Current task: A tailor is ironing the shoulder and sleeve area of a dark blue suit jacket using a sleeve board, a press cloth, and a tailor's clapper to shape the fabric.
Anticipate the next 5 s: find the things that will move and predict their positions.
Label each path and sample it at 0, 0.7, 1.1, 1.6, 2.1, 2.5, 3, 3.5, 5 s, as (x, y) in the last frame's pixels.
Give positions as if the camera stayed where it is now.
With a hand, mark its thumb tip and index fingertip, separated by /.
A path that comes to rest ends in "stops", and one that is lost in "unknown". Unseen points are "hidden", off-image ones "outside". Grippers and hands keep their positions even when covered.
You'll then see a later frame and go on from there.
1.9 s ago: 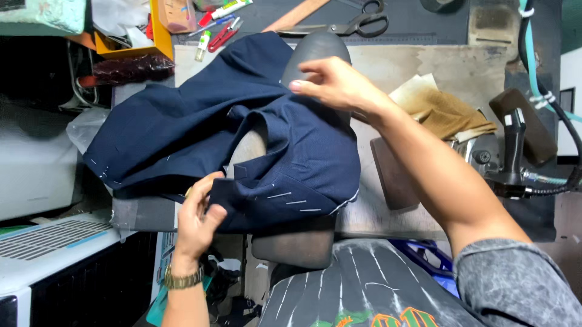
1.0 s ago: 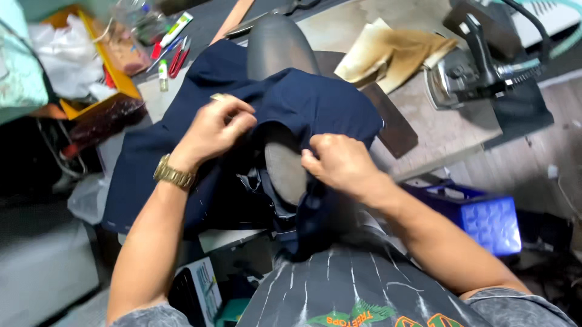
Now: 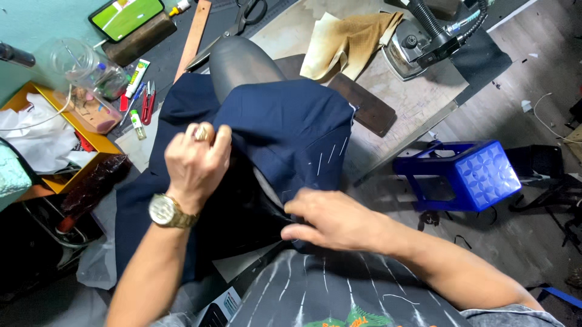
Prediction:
dark blue suit jacket: (246, 159) (227, 160) (215, 171) (209, 176) (211, 177) stops
left hand: (222, 135)/(224, 133) (318, 176)/(288, 159) (315, 174)/(273, 139) (306, 173)/(244, 144) (308, 178)/(252, 145) (317, 181)/(256, 149) (317, 187)/(256, 149) (312, 180)/(253, 143) (312, 183)/(249, 161)
right hand: (285, 234)/(285, 211) (337, 184)/(329, 179) (222, 122)/(211, 111) (277, 141)/(261, 136) (303, 154)/(257, 137) outside outside outside (314, 154)/(313, 153)

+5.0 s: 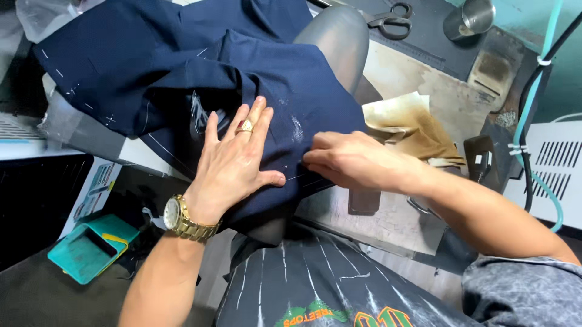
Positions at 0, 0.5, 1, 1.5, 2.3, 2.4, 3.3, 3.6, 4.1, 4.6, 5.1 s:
steam iron with black handle: (473, 177) (473, 177) (473, 177) (473, 177) (473, 177) (473, 177) (473, 177) (473, 177) (468, 207) (336, 156) (469, 208)
left hand: (282, 183)/(267, 109) (282, 183)/(270, 107) (281, 184)/(271, 108) (281, 183)/(272, 107) (285, 181)/(277, 101) (288, 178)/(279, 102) (276, 175)/(275, 100) (275, 176)/(270, 103) (277, 177)/(269, 97) (276, 177)/(267, 96) (280, 177)/(266, 94)
right hand: (312, 169)/(313, 167) (308, 163)/(304, 152) (308, 135)/(306, 128) (299, 101)/(298, 100) (380, 144)/(383, 148) (363, 202)/(384, 217) (428, 194)/(444, 187) (460, 205)/(477, 181) (501, 166)/(506, 199) (318, 111)/(351, 123) (475, 178)/(475, 195)

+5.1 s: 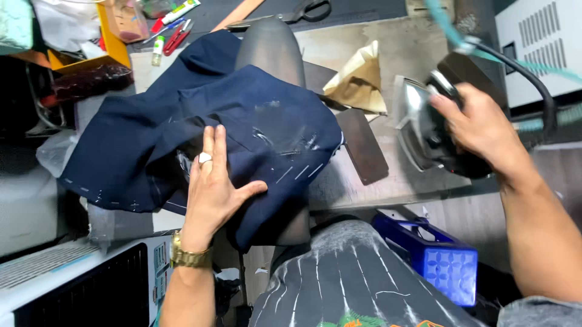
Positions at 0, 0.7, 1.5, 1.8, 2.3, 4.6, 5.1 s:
dark blue suit jacket: (205, 123) (220, 134) (231, 142) (228, 131) (224, 130) (222, 143) (222, 143)
scorched cream press cloth: (359, 82) (359, 82) (359, 82) (359, 82) (351, 89) (373, 58) (273, 94)
left hand: (265, 184)/(217, 127) (260, 212)/(232, 199) (247, 114)/(253, 96) (226, 114)/(229, 95) (224, 129)/(225, 110) unknown
right hand: (430, 99)/(443, 113) (348, 196)/(341, 188) (289, 182)/(288, 168) (282, 197)/(282, 190) (357, 65)/(362, 75) (389, 49)/(440, 27) (304, 120)/(302, 118)

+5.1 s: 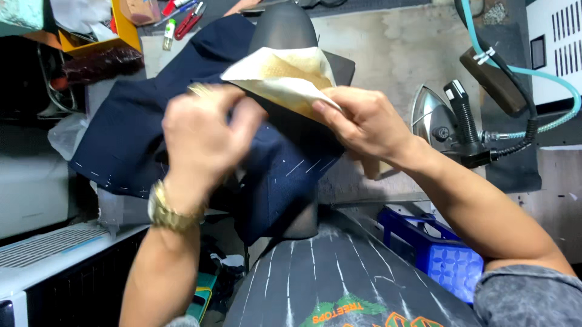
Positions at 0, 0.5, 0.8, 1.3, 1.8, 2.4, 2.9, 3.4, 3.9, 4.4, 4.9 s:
dark blue suit jacket: (218, 132) (203, 121) (203, 120) (209, 114) (212, 114) (211, 115) (212, 116) (195, 123) stops
scorched cream press cloth: (286, 80) (287, 73) (280, 74) (297, 65) (296, 68) (291, 70) (295, 72) (289, 114) (294, 123) stops
steam iron with black handle: (453, 127) (453, 127) (453, 127) (453, 127) (453, 127) (453, 127) (453, 127) (453, 127) (453, 127) (440, 120) (279, 113)
left hand: (257, 114)/(238, 90) (274, 172)/(235, 112) (276, 165)/(247, 112) (278, 170)/(240, 108) (279, 163)/(257, 144) (277, 162)/(254, 129) (278, 169)/(249, 113) (268, 171)/(241, 116) (256, 175)/(241, 116) (258, 174)/(227, 111) (262, 170)/(211, 117)
right hand: (318, 109)/(316, 106) (295, 113)/(296, 100) (307, 88)/(304, 71) (311, 85)/(303, 68) (319, 81)/(319, 82) (314, 93)/(313, 94) (317, 100)/(309, 88) (298, 154)/(297, 141) (447, 154)/(456, 119) (421, 83)/(433, 87) (219, 90)/(255, 66)

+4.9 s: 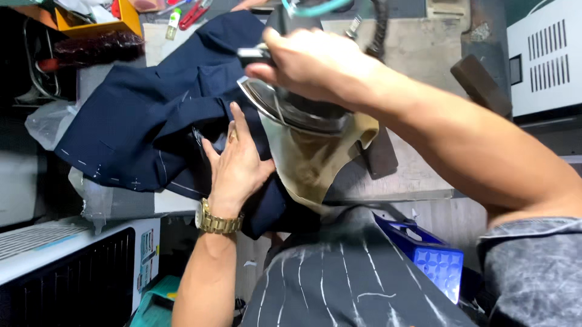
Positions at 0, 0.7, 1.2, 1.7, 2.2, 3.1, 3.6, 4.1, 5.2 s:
steam iron with black handle: (300, 102) (328, 166) (330, 145) (333, 137) (335, 129) (290, 100) (331, 165) (305, 104) (452, 115)
flat dark wooden clapper: (382, 150) (382, 150) (382, 150) (382, 150) (382, 150) (382, 150) hidden hidden (377, 131)
left hand: (276, 159)/(229, 103) (287, 160)/(243, 106) (289, 162)/(239, 108) (288, 157)/(239, 102) (288, 160)/(238, 108) (282, 160)/(232, 107) (290, 160)/(238, 107) (285, 160)/(241, 104) (286, 162)/(242, 101)
right hand: (249, 72)/(284, 52) (323, 133)/(348, 140) (322, 107)/(355, 113) unknown

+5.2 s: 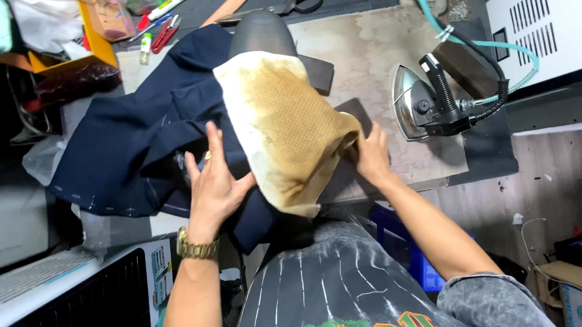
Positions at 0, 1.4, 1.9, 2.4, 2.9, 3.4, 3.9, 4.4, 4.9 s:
dark blue suit jacket: (186, 132) (186, 132) (186, 132) (186, 132) (186, 132) (186, 132) (186, 132) (203, 132) (208, 134)
scorched cream press cloth: (284, 127) (285, 129) (283, 128) (283, 127) (281, 120) (333, 99) (346, 100) stops
flat dark wooden clapper: (359, 127) (268, 133) (256, 115) (274, 135) (258, 115) (357, 96) (364, 107) (372, 115) (372, 115)
left hand: (260, 175)/(206, 122) (258, 176)/(204, 128) (258, 178)/(205, 129) (259, 178)/(207, 129) (261, 177)/(207, 128) (263, 173)/(205, 126) (264, 172)/(208, 124) (264, 172)/(208, 125) (270, 172)/(220, 126)
right hand: (355, 149)/(359, 124) (262, 150)/(272, 128) (256, 138)/(260, 114) (258, 149)/(278, 126) (251, 139)/(259, 114) (343, 103)/(356, 93) (359, 111)/(362, 100) (341, 126)/(335, 148) (339, 139)/(340, 151)

